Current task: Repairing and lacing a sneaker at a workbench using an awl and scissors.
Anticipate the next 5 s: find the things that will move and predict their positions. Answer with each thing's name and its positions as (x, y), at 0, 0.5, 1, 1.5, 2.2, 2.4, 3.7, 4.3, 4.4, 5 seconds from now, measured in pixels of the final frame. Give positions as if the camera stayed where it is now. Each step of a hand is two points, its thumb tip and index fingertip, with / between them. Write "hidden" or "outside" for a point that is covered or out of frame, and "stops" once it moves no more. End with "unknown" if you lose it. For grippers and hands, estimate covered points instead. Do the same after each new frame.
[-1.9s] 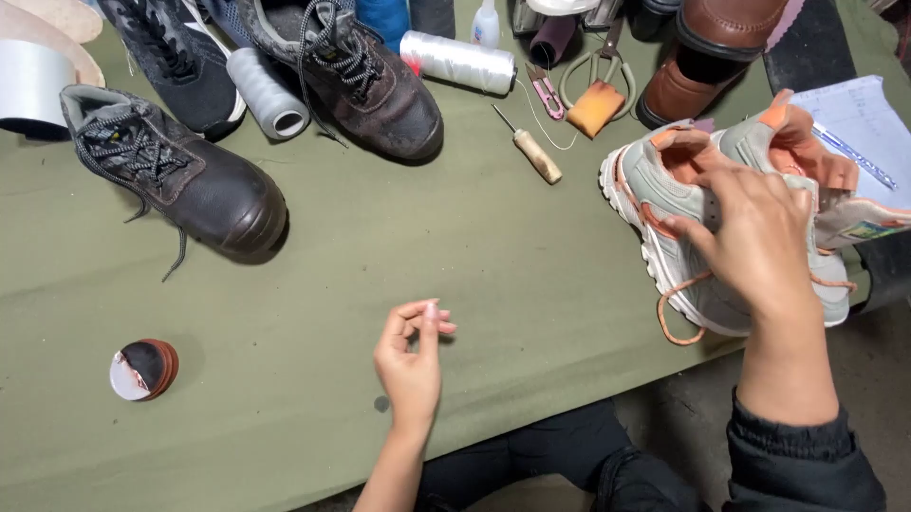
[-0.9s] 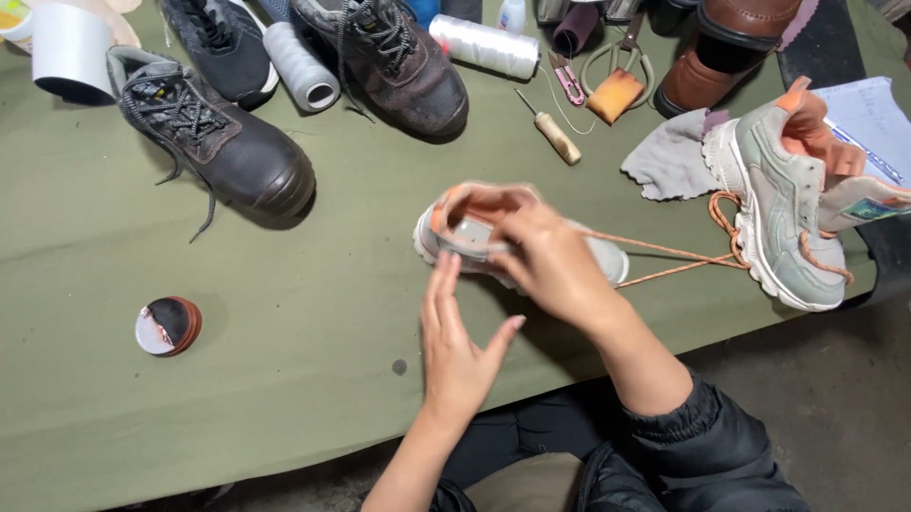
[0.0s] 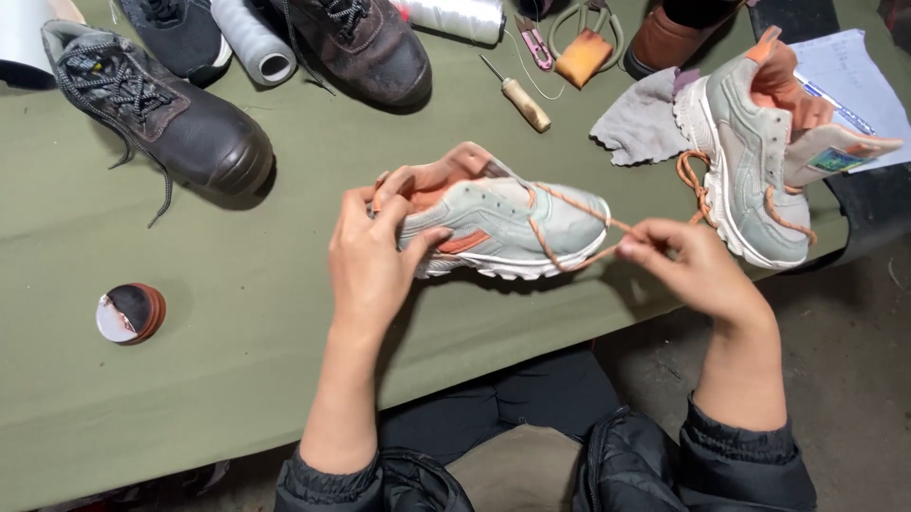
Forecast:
grey and orange sneaker: (491, 223) (489, 263) (467, 205) (428, 265) (427, 266) (425, 269) (457, 231) (437, 228) (437, 231) (438, 246)
left hand: (443, 231)/(414, 210) (435, 252)/(407, 233) (404, 228)/(372, 239) (380, 312)/(365, 310) (378, 324)/(360, 308) (390, 332)/(374, 313) (439, 197)/(432, 195) (406, 231)/(406, 231) (413, 231)/(404, 228) (423, 229)/(404, 215)
right hand: (622, 249)/(618, 259) (623, 249)/(625, 237) (628, 179)/(613, 194) (493, 399)/(513, 406) (780, 416)/(725, 408) (804, 367)/(771, 356) (498, 211)/(493, 201) (493, 260)/(488, 229) (491, 276)/(486, 241) (524, 122)/(536, 85)

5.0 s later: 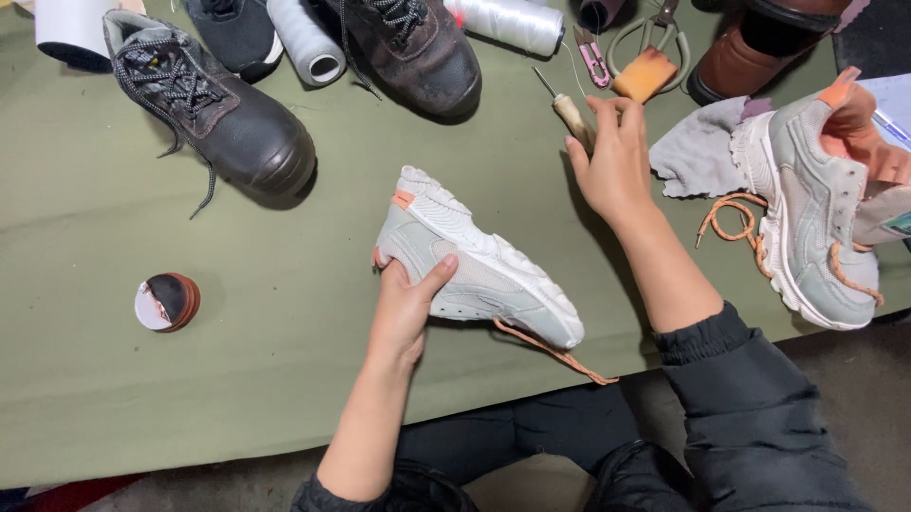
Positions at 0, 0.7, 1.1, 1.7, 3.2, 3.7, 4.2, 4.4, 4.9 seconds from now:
grey and orange sneaker: (473, 270) (460, 216) (450, 194) (496, 215) (496, 220) (494, 218) (494, 213) (495, 211) (493, 198)
wooden-handled awl: (568, 114) (596, 153) (599, 144) (544, 294) (541, 286) (524, 303) (565, 299) (582, 279) (540, 284)
left hand: (460, 253)/(440, 233) (464, 198)/(473, 149) (412, 254)/(375, 174) (452, 259)/(438, 228) (465, 272)/(455, 236) (463, 266)/(450, 232) (464, 266)/(445, 227) (467, 265)/(445, 223) (465, 263)/(440, 218)
right hand: (572, 143)/(590, 106) (609, 190)/(621, 173) (603, 164)/(608, 133) (565, 296)/(555, 268) (548, 302)/(528, 282) (529, 316)/(521, 288) (569, 304)/(557, 280) (581, 284)/(572, 263) (539, 288)/(532, 268)

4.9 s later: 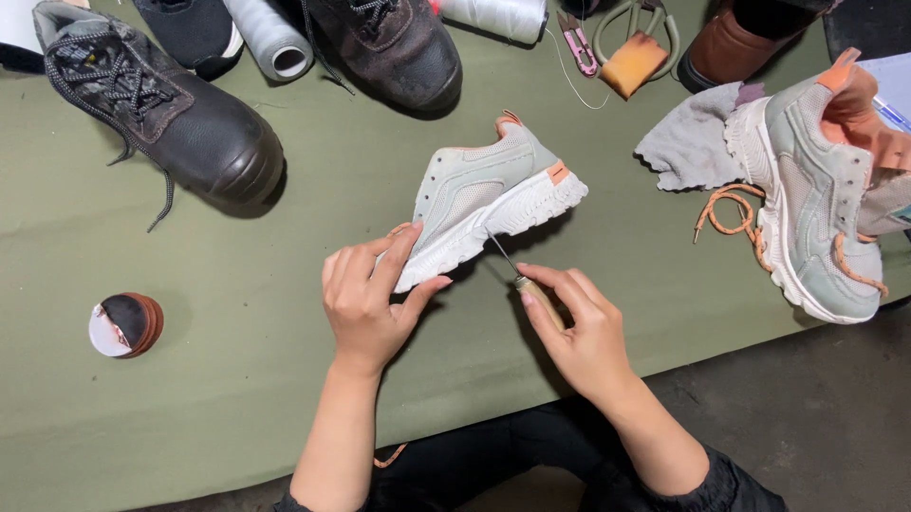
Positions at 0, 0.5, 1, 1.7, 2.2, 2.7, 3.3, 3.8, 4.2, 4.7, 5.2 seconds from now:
grey and orange sneaker: (477, 202) (466, 181) (467, 176) (466, 176) (465, 174) (465, 174) (464, 174) (462, 177) (456, 176) (454, 177) (461, 179)
wooden-handled awl: (531, 293) (522, 260) (512, 242) (506, 251) (505, 265) (492, 253) (538, 262) (647, 165) stops
pink thread snips: (579, 47) (579, 47) (579, 47) (579, 47) (579, 47) (579, 47) (579, 47) (579, 47) (565, 24) (604, 67) (485, 242)
left hand: (448, 275)/(419, 227) (445, 225)/(425, 180) (451, 223)/(427, 181) (455, 225)/(434, 187) (454, 224)/(433, 185) (454, 223)/(432, 186) (448, 223)/(426, 186) (444, 215)/(424, 185) (444, 213)/(422, 184) (443, 213)/(421, 186) (444, 222)/(424, 187)
right hand: (530, 296)/(522, 276) (522, 267)/(512, 244) (512, 249)/(500, 229) (513, 260)/(498, 238) (515, 255)/(495, 236) (493, 263)/(493, 234) (534, 264)/(526, 236) (639, 181)/(647, 141) (580, 58)/(576, 40) (641, 101)/(616, 88) (499, 236)/(469, 259)

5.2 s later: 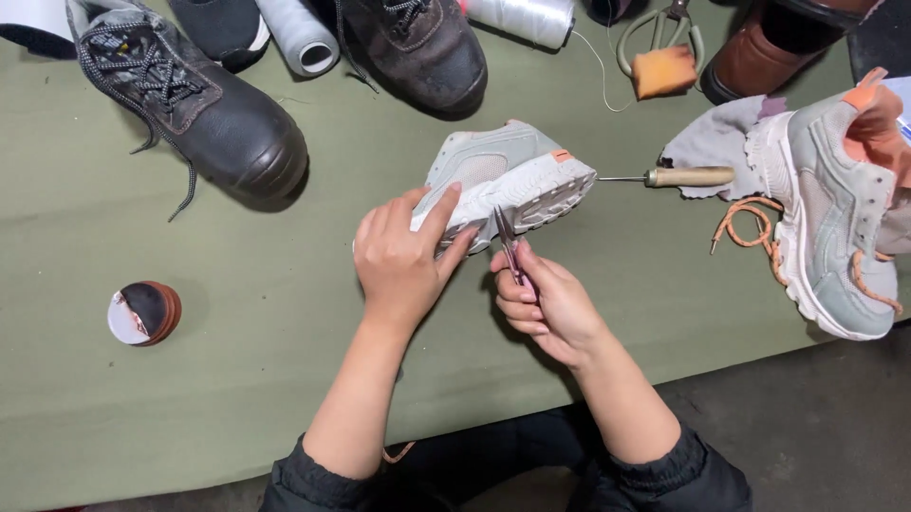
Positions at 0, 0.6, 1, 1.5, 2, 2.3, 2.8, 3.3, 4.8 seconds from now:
grey and orange sneaker: (491, 185) (491, 186) (491, 184) (490, 183) (492, 182) (495, 180) (498, 178) (495, 183) (510, 190)
pink thread snips: (510, 247) (518, 241) (508, 234) (526, 226) (517, 237) (523, 235) (508, 234) (540, 241) (519, 245)
left hand: (471, 226)/(453, 191) (477, 229)/(460, 195) (475, 229)/(457, 193) (472, 226)/(455, 191) (476, 229)/(460, 194) (481, 231)/(465, 198) (479, 230)/(461, 196) (479, 230)/(460, 200) (492, 242)/(476, 214)
right hand: (523, 242)/(492, 264) (531, 223)/(501, 248) (521, 219)/(498, 246) (539, 217)/(515, 249) (528, 224)/(513, 255) (534, 222)/(523, 250) (514, 229)/(498, 257) (556, 222)/(536, 261) (529, 250)/(518, 284)

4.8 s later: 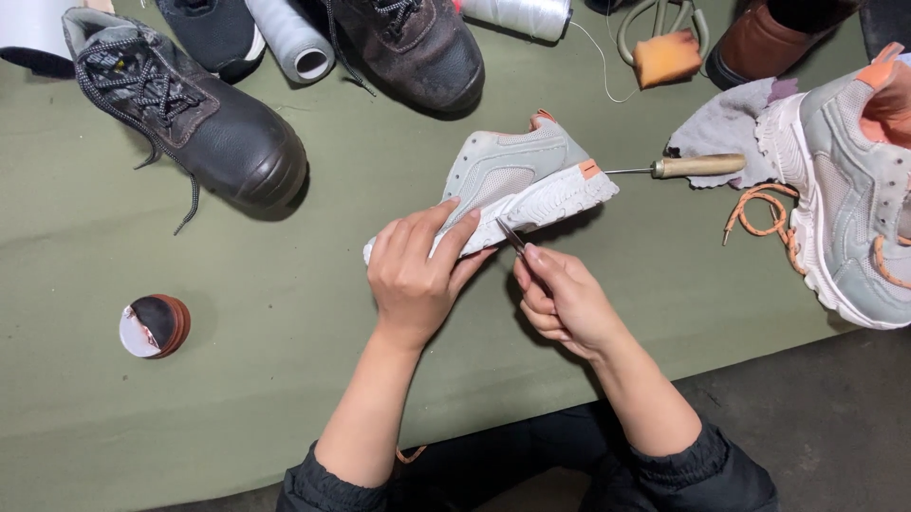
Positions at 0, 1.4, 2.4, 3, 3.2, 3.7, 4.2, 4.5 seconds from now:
grey and orange sneaker: (510, 189) (521, 191) stops
pink thread snips: (520, 246) (584, 241) (541, 269) (548, 268) (551, 267) (551, 264) (519, 268) (535, 266)
left hand: (493, 243)/(475, 215) (493, 246)/(476, 219) (510, 244)/(493, 222) (510, 246)/(494, 223) (511, 247)/(495, 223) (512, 251)/(495, 223) (513, 245)/(496, 224) (511, 241)/(492, 221)
right hand: (532, 248)/(523, 284) (590, 239)/(561, 276) (552, 258)/(517, 276) (560, 253)/(523, 285) (564, 250)/(530, 282) (562, 247)/(531, 278) (531, 280)/(509, 282) (547, 257)/(517, 275)

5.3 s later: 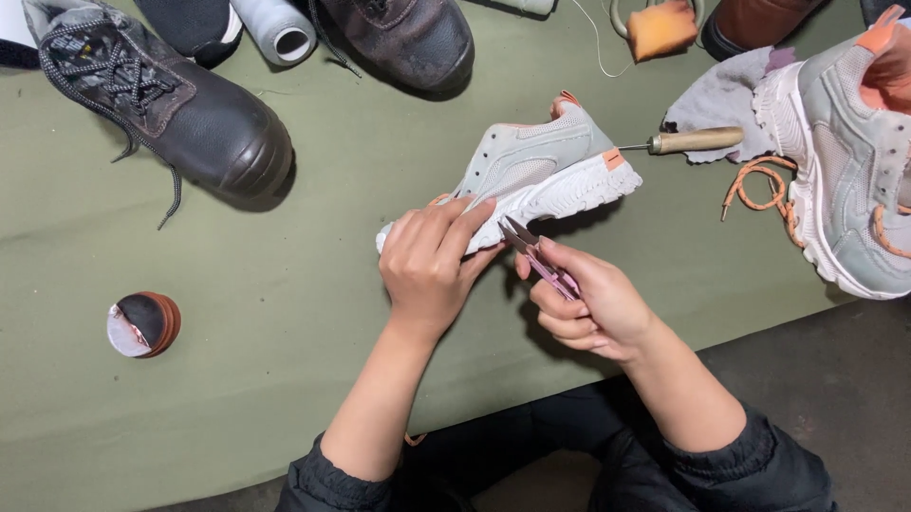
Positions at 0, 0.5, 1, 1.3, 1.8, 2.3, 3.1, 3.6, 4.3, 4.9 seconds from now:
pink thread snips: (538, 257) (548, 248) (551, 248) (551, 249) (546, 247) (544, 250) (510, 250) (524, 250) (519, 248) (510, 254)
left hand: (511, 229)/(490, 205) (512, 234)/(491, 206) (512, 241)/(492, 208) (510, 241)/(493, 210) (511, 238)/(491, 212) (512, 235)/(490, 213) (503, 224)/(475, 210) (503, 226)/(475, 210) (491, 223)/(472, 211) (468, 229)/(468, 214)
right hand: (550, 228)/(555, 292) (549, 213)/(582, 282) (555, 218)/(572, 283) (549, 216)/(594, 286) (545, 210)/(585, 278) (546, 225)/(542, 279) (524, 247)/(498, 269) (534, 238)/(506, 263) (525, 249)/(507, 264) (505, 255)/(512, 248)

